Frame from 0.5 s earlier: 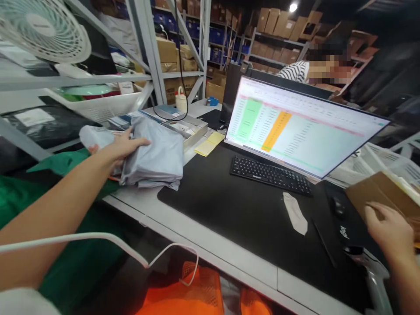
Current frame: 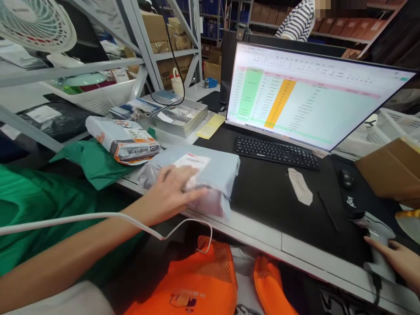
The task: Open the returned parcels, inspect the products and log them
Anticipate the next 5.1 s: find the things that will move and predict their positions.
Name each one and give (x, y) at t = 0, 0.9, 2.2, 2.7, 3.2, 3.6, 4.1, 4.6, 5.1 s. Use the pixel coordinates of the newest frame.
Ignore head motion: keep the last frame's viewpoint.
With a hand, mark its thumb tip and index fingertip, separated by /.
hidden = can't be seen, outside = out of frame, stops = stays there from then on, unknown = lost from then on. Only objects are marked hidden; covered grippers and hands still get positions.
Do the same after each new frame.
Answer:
grey plastic mailer bag: (194, 178) (222, 180) (228, 171) (232, 173) (224, 181) (229, 176) stops
grey barcode scanner: (377, 232) (386, 231) (411, 253) (411, 253) hidden hidden hidden hidden hidden
black utility knife: (327, 211) (327, 211) (317, 187) (326, 193) (221, 162) (276, 169) (292, 179) (297, 179) (305, 180)
left hand: (184, 194)/(204, 184) (203, 191)/(228, 189) (192, 157)/(198, 145) (216, 144)/(213, 156) (197, 153)/(203, 161) (159, 171)/(155, 176) (173, 162)/(168, 166) (209, 122)/(200, 131) (225, 112)/(218, 124)

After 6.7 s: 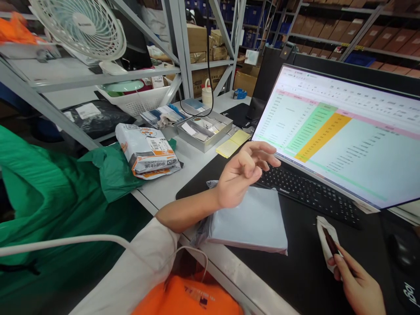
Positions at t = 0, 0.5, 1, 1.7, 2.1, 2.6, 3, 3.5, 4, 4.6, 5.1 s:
grey plastic mailer bag: (248, 220) (248, 220) (248, 220) (248, 220) (248, 220) (248, 220) (248, 220) (245, 216) (243, 217) (251, 231) (253, 244)
black utility knife: (331, 243) (330, 243) (330, 243) (327, 244) (327, 243) (328, 245) (329, 247) (285, 220) (363, 303) (279, 200) (295, 273)
left hand: (262, 172)/(246, 177) (263, 171)/(247, 177) (261, 171)/(245, 178) (262, 171)/(246, 177) (257, 170)/(247, 178) outside unknown

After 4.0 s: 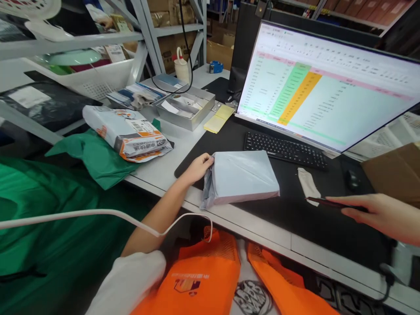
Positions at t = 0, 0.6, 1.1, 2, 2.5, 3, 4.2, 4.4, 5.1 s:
grey plastic mailer bag: (241, 177) (250, 185) (253, 190) (249, 191) (257, 190) (258, 184) (257, 183) (252, 171) (282, 191)
black utility knife: (331, 203) (269, 150) (285, 195) (339, 208) stops
cardboard box with green tape: hidden hidden hidden hidden (255, 187) (256, 199) (253, 188) (272, 185) (281, 161)
left hand: (213, 156)/(209, 163) (238, 218)/(227, 223) (230, 188)/(229, 183) (249, 194)/(253, 190) (247, 182)/(243, 187) (242, 190)/(223, 192) (223, 185)/(225, 183) (248, 161)/(241, 149) (230, 169)/(226, 176)
right hand: (322, 203)/(309, 195) (272, 158)/(269, 146) (302, 207)/(284, 195) (260, 188)/(253, 177) (275, 186)/(272, 191) (263, 247)/(262, 251) (261, 214)/(253, 199) (275, 206)/(275, 189) (308, 174)/(298, 165)

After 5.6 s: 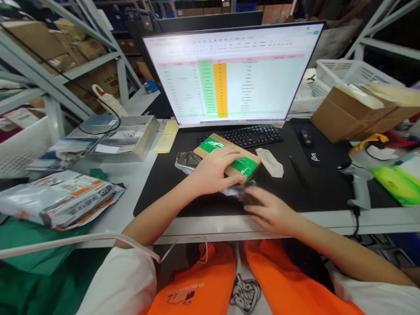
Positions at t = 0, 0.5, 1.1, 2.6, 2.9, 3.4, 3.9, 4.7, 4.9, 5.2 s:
grey plastic mailer bag: (226, 186) (184, 159) stops
black utility knife: (298, 171) (297, 168) (302, 176) (246, 189) (288, 168) (269, 160) (224, 155) (224, 189) (221, 190) (238, 152)
cardboard box with green tape: (227, 158) (227, 158) (227, 159) (224, 160) (225, 159) (197, 165) (194, 175) (185, 175) stops
left hand: (242, 174)/(244, 160) (233, 181)/(243, 166) (235, 184)/(240, 165) (234, 185)/(240, 165) (236, 182)/(243, 167) (166, 164)/(173, 155) (180, 188)/(169, 174) (208, 194)/(197, 183) stops
right hand: (255, 211)/(246, 203) (296, 171)/(304, 170) (296, 180)/(301, 173) (253, 198)/(249, 184) (291, 177)/(292, 167) (268, 163)/(267, 169) (225, 153)/(228, 160) (231, 189)/(228, 186) (231, 191)/(228, 187) (245, 155)/(243, 153)

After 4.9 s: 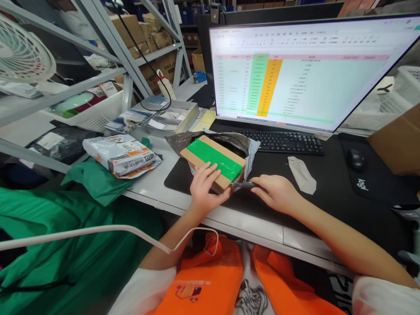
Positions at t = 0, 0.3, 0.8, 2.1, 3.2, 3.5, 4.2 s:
black utility knife: (244, 185) (268, 152) (243, 160) (335, 183) (322, 202) stops
cardboard box with green tape: (213, 161) (213, 160) (224, 173) (221, 176) (219, 174) (218, 177) (223, 170)
left hand: (229, 186)/(222, 172) (231, 184)/(224, 171) (214, 176)/(202, 165) (218, 169)/(223, 156) (217, 136)/(221, 136) (200, 183)/(211, 177) (198, 181)/(205, 162)
right hand: (253, 188)/(250, 184) (275, 157)/(272, 155) (257, 169)/(250, 161) (335, 185)/(341, 181) (244, 191)/(246, 194) (250, 221)/(246, 214) (276, 205)/(265, 187)

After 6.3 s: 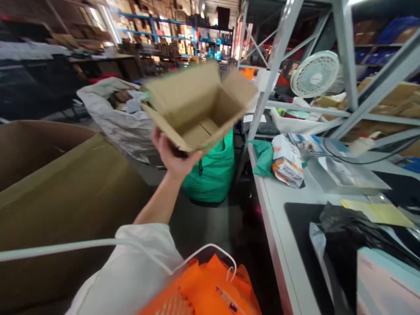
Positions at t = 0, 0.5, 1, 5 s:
pale blue and pink product box: hidden hidden outside (401, 295)

